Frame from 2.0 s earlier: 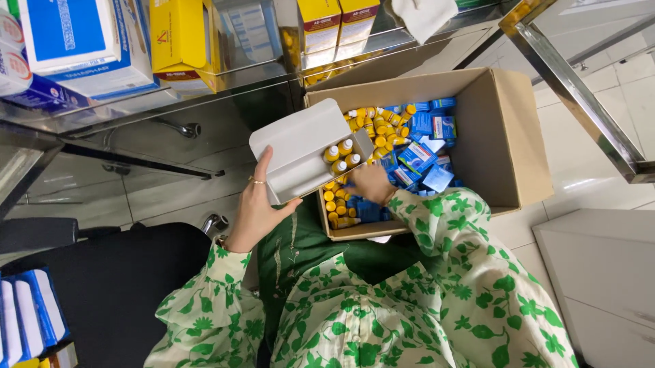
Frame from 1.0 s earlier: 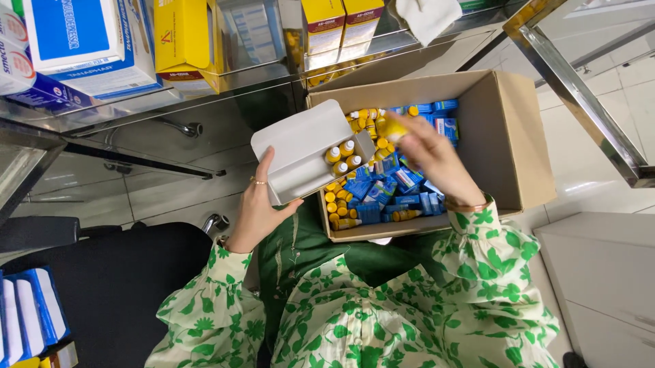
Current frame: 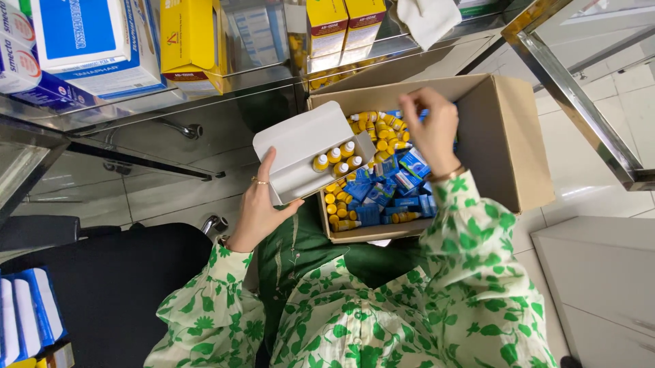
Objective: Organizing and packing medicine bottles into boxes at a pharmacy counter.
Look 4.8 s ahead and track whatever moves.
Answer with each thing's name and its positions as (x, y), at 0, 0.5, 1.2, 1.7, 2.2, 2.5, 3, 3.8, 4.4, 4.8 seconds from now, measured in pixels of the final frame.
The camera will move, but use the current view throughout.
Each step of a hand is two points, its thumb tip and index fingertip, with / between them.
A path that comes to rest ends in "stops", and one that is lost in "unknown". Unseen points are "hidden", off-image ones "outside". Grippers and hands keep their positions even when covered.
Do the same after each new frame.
small yellow bottle with white cap: hidden (383, 143) (366, 150) (326, 176) stops
small yellow bottle with white cap: hidden hidden hidden hidden hidden (412, 114) (416, 116) (305, 172) stops
right hand: (399, 97)/(405, 101) (380, 147)/(383, 140) (370, 158)/(359, 139) (339, 179)/(326, 167) (402, 118)/(404, 115) (407, 129)/(412, 111) (415, 119)/(423, 110) (312, 179)/(303, 171) (316, 160)/(324, 152) (409, 132)/(413, 131)

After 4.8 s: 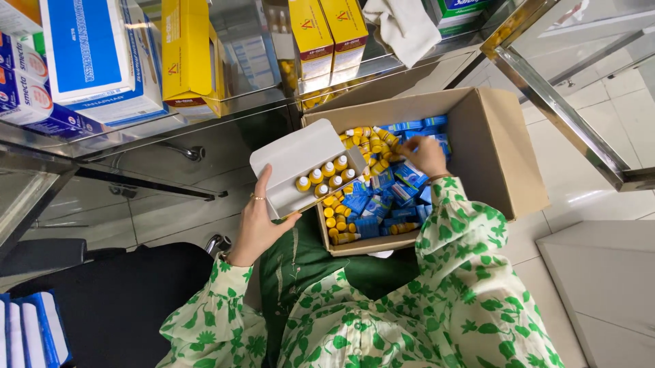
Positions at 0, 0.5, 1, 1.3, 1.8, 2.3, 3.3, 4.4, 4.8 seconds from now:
small yellow bottle with white cap: hidden (380, 166) (407, 125) (318, 188) (312, 193) (306, 197) (305, 197) hidden hidden
small yellow bottle with white cap: hidden hidden hidden hidden hidden hidden (413, 115) (287, 191) (288, 190)
right hand: (403, 144)/(407, 143) (378, 170)/(385, 163) (406, 134)/(407, 122) (325, 193)/(317, 176) (313, 194)/(309, 185) (385, 141)/(388, 138) (425, 107)/(416, 110) (298, 198)/(309, 182) (307, 195)/(311, 189)

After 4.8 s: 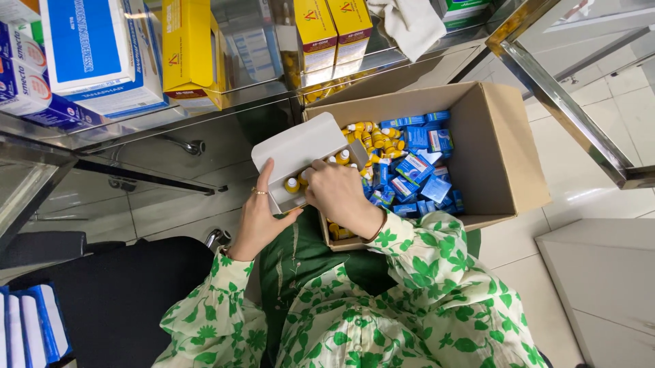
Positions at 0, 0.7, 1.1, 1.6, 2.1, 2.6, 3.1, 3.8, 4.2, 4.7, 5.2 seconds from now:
small yellow bottle with white cap: hidden hidden (389, 144) (423, 119) (303, 189) (299, 193) stops
small yellow bottle with white cap: hidden hidden hidden hidden hidden hidden hidden (409, 117) (347, 142) (309, 169) (277, 192)
right hand: (311, 190)/(315, 183) (389, 142)/(400, 137) (386, 154)/(397, 138) (442, 99)/(421, 97) (311, 199)/(295, 184) (302, 203)/(300, 198) (404, 119)/(408, 115) (412, 118)/(418, 117) (358, 149)/(341, 127) (280, 198)/(277, 190) (373, 106)/(371, 107)

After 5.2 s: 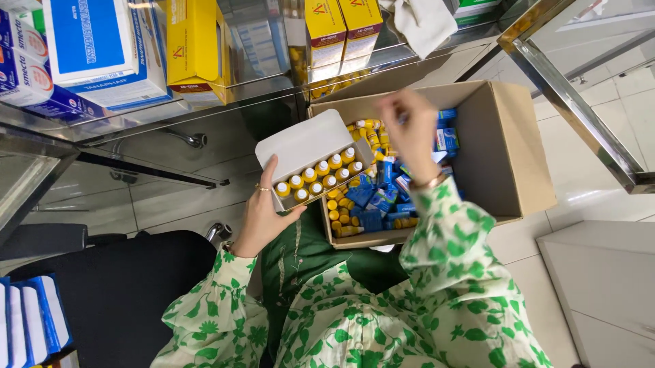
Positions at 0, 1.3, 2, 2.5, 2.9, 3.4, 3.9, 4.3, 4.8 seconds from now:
small yellow bottle with white cap: hidden (393, 141) (308, 177) (287, 201) (286, 201) (287, 197) (285, 197) hidden hidden
left hand: (303, 208)/(271, 155) (304, 209)/(272, 157) (303, 208)/(271, 156) (300, 210)/(269, 155) (301, 210)/(267, 154) (280, 205)/(241, 148) (286, 197)/(280, 169) (290, 199)/(290, 182) (293, 201)/(296, 187)
right hand: (381, 104)/(379, 104) (391, 139)/(396, 140) (310, 191)/(309, 164) (290, 209)/(285, 189) (373, 135)/(368, 127) (355, 157)/(346, 147) (355, 158)/(348, 144) (368, 159)/(346, 143) (354, 174)/(347, 143)

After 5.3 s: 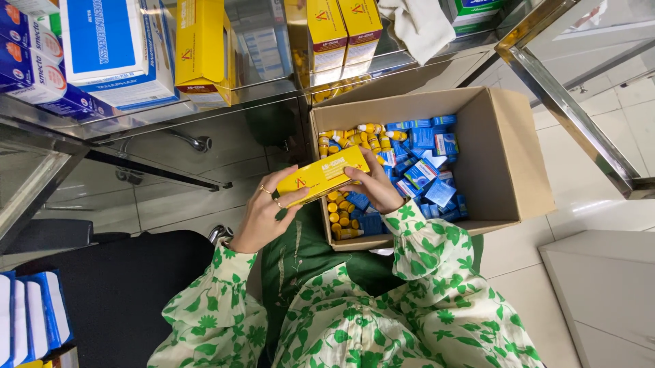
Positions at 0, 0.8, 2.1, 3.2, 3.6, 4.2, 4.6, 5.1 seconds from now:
yellow medicine carton with white interior: (322, 177) (429, 48) (388, 3) (396, 22) stops
yellow medicine carton with white interior: (205, 51) (205, 51) (205, 51) (324, 186) (322, 181) (332, 179) (328, 180) (329, 175)
left hand: (299, 208)/(307, 191) (331, 221)/(334, 204) (251, 159)/(239, 143) (289, 214)/(281, 167) (315, 203)/(280, 161) (278, 192)/(289, 186) (302, 219)/(297, 163) (301, 214)/(291, 157)
right hand: (349, 169)/(351, 149) (459, 59)/(443, 35) outside (351, 185)/(343, 165) (366, 148)/(354, 159) (387, 134)/(366, 131) (344, 195)/(376, 122) (379, 167)/(371, 150)

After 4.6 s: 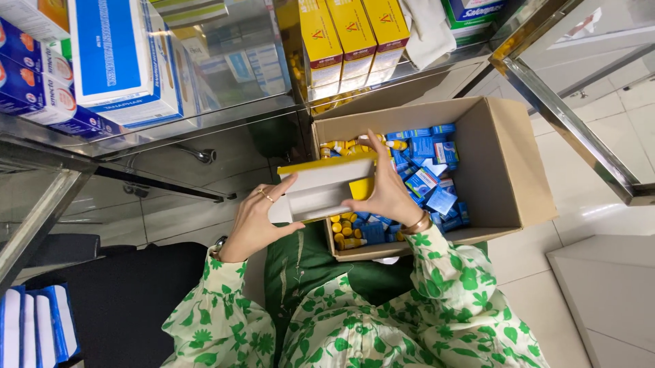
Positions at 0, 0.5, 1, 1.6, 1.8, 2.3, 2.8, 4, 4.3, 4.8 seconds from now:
yellow medicine carton with white interior: (326, 189) (328, 183) (310, 172) (305, 173) stops
small yellow bottle with white cap: hidden hidden hidden (399, 152) (414, 141) (336, 160) (338, 159) hidden hidden (336, 159)
left hand: (301, 228)/(295, 173) (301, 223)/(289, 167) (287, 209)/(263, 158) (285, 211)/(265, 160) (289, 212)/(268, 159) (290, 212)/(270, 161) stops
right hand: (342, 203)/(372, 131) (378, 175)/(370, 158) (359, 178)/(366, 173) (399, 156)/(401, 147) (422, 150)/(426, 139) (337, 162)/(339, 160) (375, 149)/(377, 147) (346, 170)/(349, 155) (347, 168)/(340, 165) (345, 167)/(345, 163)

